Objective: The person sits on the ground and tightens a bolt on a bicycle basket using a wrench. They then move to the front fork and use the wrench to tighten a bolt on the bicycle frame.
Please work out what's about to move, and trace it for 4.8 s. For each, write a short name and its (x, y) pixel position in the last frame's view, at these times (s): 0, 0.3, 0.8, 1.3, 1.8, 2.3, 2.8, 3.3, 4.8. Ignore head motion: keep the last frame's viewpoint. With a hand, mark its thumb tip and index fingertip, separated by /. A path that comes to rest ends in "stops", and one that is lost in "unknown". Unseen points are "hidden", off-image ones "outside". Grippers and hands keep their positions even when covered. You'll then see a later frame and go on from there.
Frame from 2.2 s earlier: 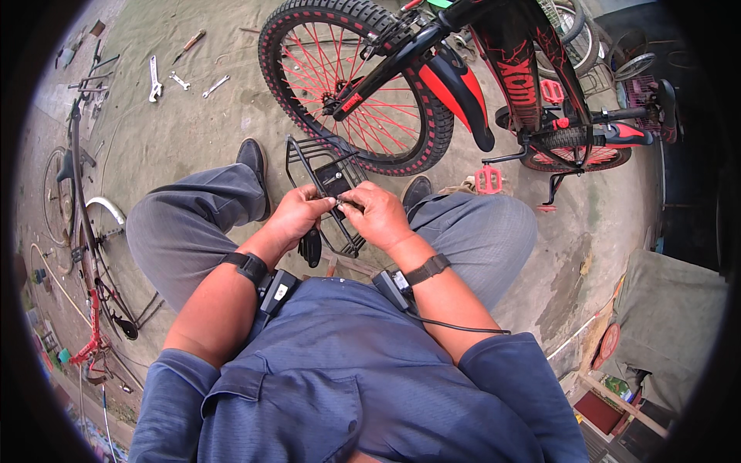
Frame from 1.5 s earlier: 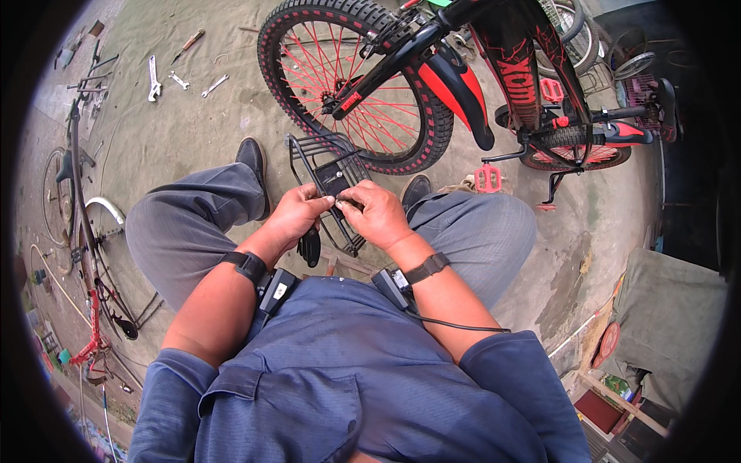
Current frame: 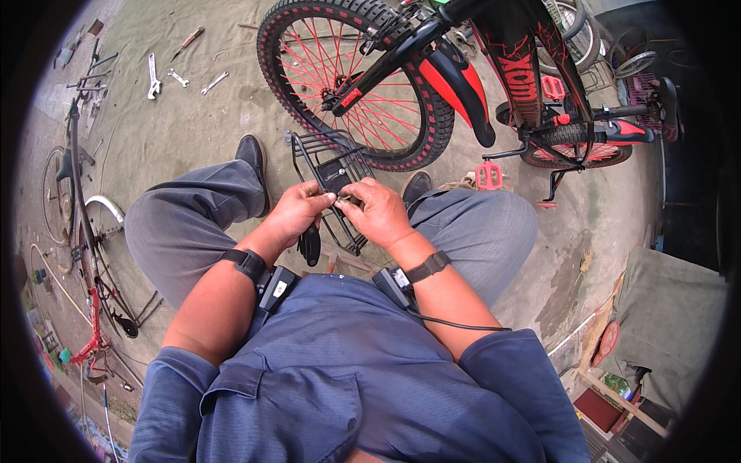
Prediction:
black wire bicycle basket: (331, 181) (331, 181) (332, 180) (331, 179) (331, 179) (332, 177) (332, 176) (332, 175) (314, 180)
right hand: (341, 206)/(345, 195) (345, 207)/(346, 196) (342, 206)/(349, 198) (344, 209)/(349, 199) (345, 206)/(347, 196) (342, 206)/(348, 198) (341, 208)/(349, 197) (346, 208)/(350, 196) (353, 197)/(358, 190)

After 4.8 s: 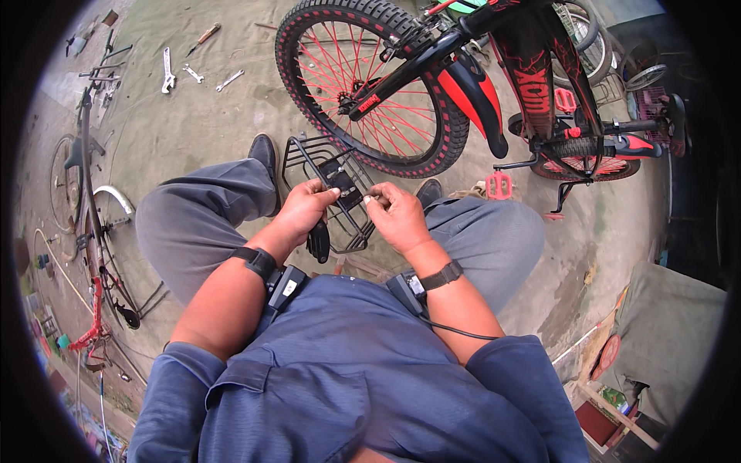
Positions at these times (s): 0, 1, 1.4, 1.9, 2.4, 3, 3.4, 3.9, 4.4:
black wire bicycle basket: (329, 183) (301, 157) (182, 82) (139, 153) (169, 232) (141, 222) stops
black folding hex key set: (318, 241) (310, 214) (195, 141) (141, 229) (176, 247) (218, 265) (258, 252) (360, 222) (386, 205)
left hand: (338, 191)/(339, 196) (302, 158)/(303, 166) (162, 81)/(165, 89) (135, 174)/(131, 174) (175, 257)/(175, 253) (200, 223)/(197, 220) (165, 181)/(161, 173) (369, 140)/(371, 131) (376, 153)/(369, 135)
right hand: (366, 201)/(371, 194) (354, 205)/(360, 204) (357, 206)/(362, 202) (367, 212)/(369, 211) (372, 214)/(375, 211) (365, 210)/(367, 207) (362, 210)/(362, 204) (396, 216)/(356, 179) (378, 199)/(370, 188)

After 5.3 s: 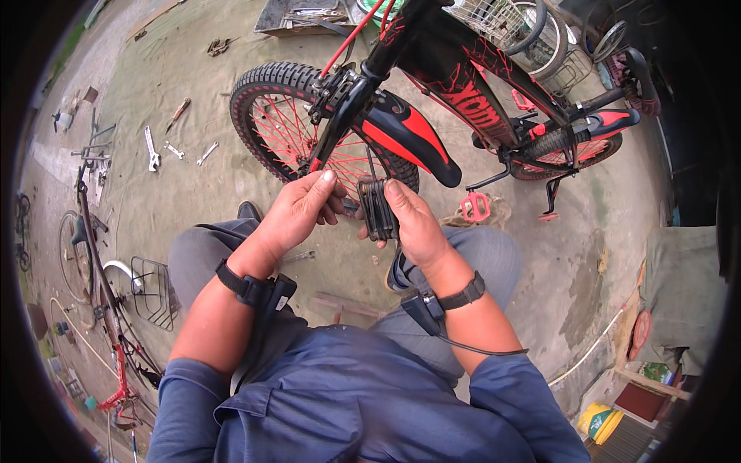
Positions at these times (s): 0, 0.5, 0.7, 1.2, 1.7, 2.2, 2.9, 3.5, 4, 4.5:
black folding hex key set: (377, 210) (382, 206) (379, 211) (373, 218) (370, 221) (333, 208) (312, 231) (313, 279) stops
left hand: (329, 172)/(341, 197) (234, 142)/(259, 148) (219, 145)/(245, 149) (260, 170)/(271, 170) (303, 203)/(306, 206) (294, 199)/(290, 197) (290, 233)/(291, 228) (299, 249)/(299, 242) (267, 217)/(262, 209) (178, 215)/(179, 216)
right hand: (394, 179)/(363, 186) (381, 180)/(358, 195) (364, 190)/(353, 200) (348, 211)/(348, 203) (353, 205)/(337, 207) (337, 222)/(342, 209) (352, 206)/(353, 196) (374, 172)/(375, 161) (395, 101)/(398, 91) (424, 100)/(427, 93)

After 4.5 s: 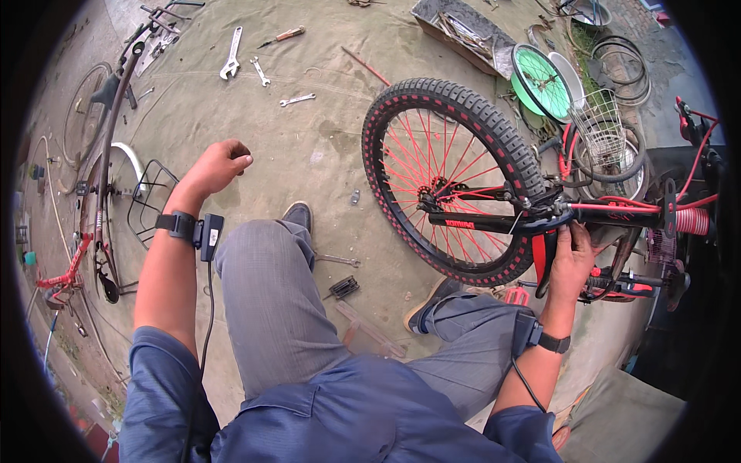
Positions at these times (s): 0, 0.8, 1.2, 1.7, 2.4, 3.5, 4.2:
silver open-ended wrench: (298, 100) (298, 100) (300, 103) (287, 124) (279, 154) (533, 322) (601, 265)
left hand: (250, 158)/(248, 158) (294, 133)/(289, 118) (292, 125)/(290, 112) (282, 140)/(282, 141) (277, 170)/(274, 163) (518, 320)/(521, 315) (559, 206)/(542, 155)
right hand: (564, 226)/(565, 219) (585, 285)/(590, 277) (590, 287)/(589, 286) (583, 294)/(589, 285) (574, 261)/(581, 249) (508, 324)/(518, 310) (597, 249)/(584, 238)

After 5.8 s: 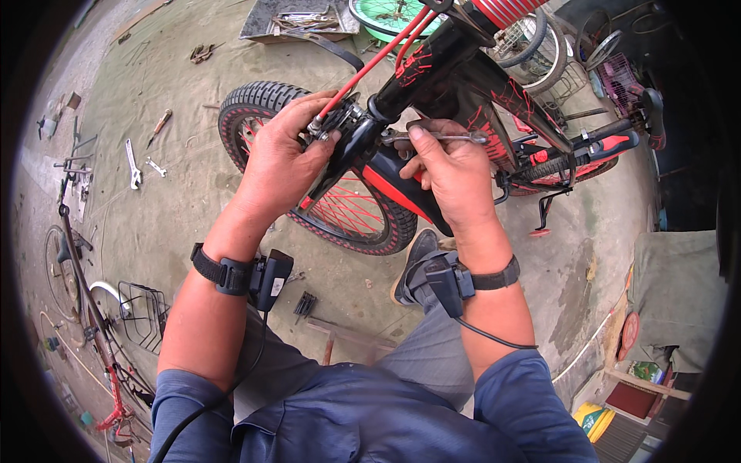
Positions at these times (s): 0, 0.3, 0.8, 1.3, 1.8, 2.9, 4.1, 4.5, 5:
silver open-ended wrench: (435, 138) (434, 134) (431, 131) (430, 138) (390, 181) (442, 139) (438, 138) (439, 137) (389, 183)
left hand: (334, 135)/(338, 99) (335, 134)/(339, 101) (337, 134)/(340, 102) (338, 134)/(340, 102) (339, 135)/(340, 104) (304, 155)/(332, 101) stops
right hand: (412, 127)/(410, 126) (407, 129)/(410, 131) (399, 130)/(408, 134) (397, 138)/(405, 140) (385, 167)/(385, 155) (435, 127)/(421, 131) (436, 128)/(422, 134) (426, 129)/(417, 132) (389, 166)/(388, 154)

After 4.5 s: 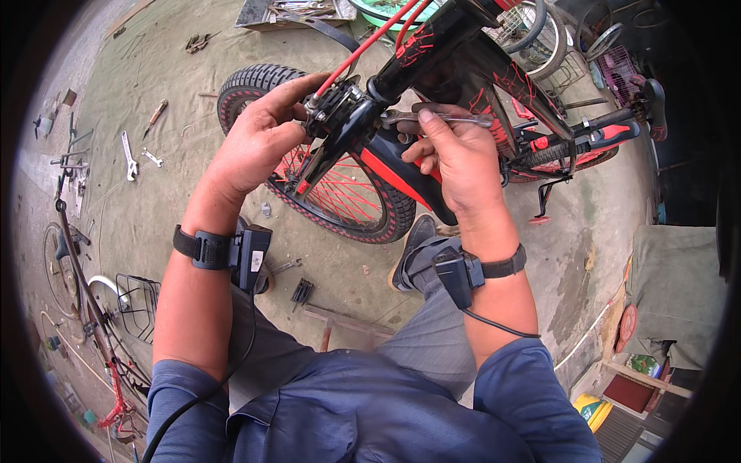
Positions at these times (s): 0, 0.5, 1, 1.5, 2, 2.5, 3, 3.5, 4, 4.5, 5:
silver open-ended wrench: (437, 118) (386, 164) (402, 164) (440, 121) (436, 120) (433, 121) (414, 147) (437, 122) (435, 119) (377, 169) (437, 123)
right hand: (424, 110)/(414, 113) (386, 147)/(385, 135) (386, 155)/(389, 140) (436, 108)/(426, 115) (433, 109)/(422, 114) (410, 119)/(411, 115) (393, 144)/(399, 132) (439, 110)/(429, 114) (428, 111)/(417, 112) (378, 162)/(378, 147) (429, 115)/(420, 115)

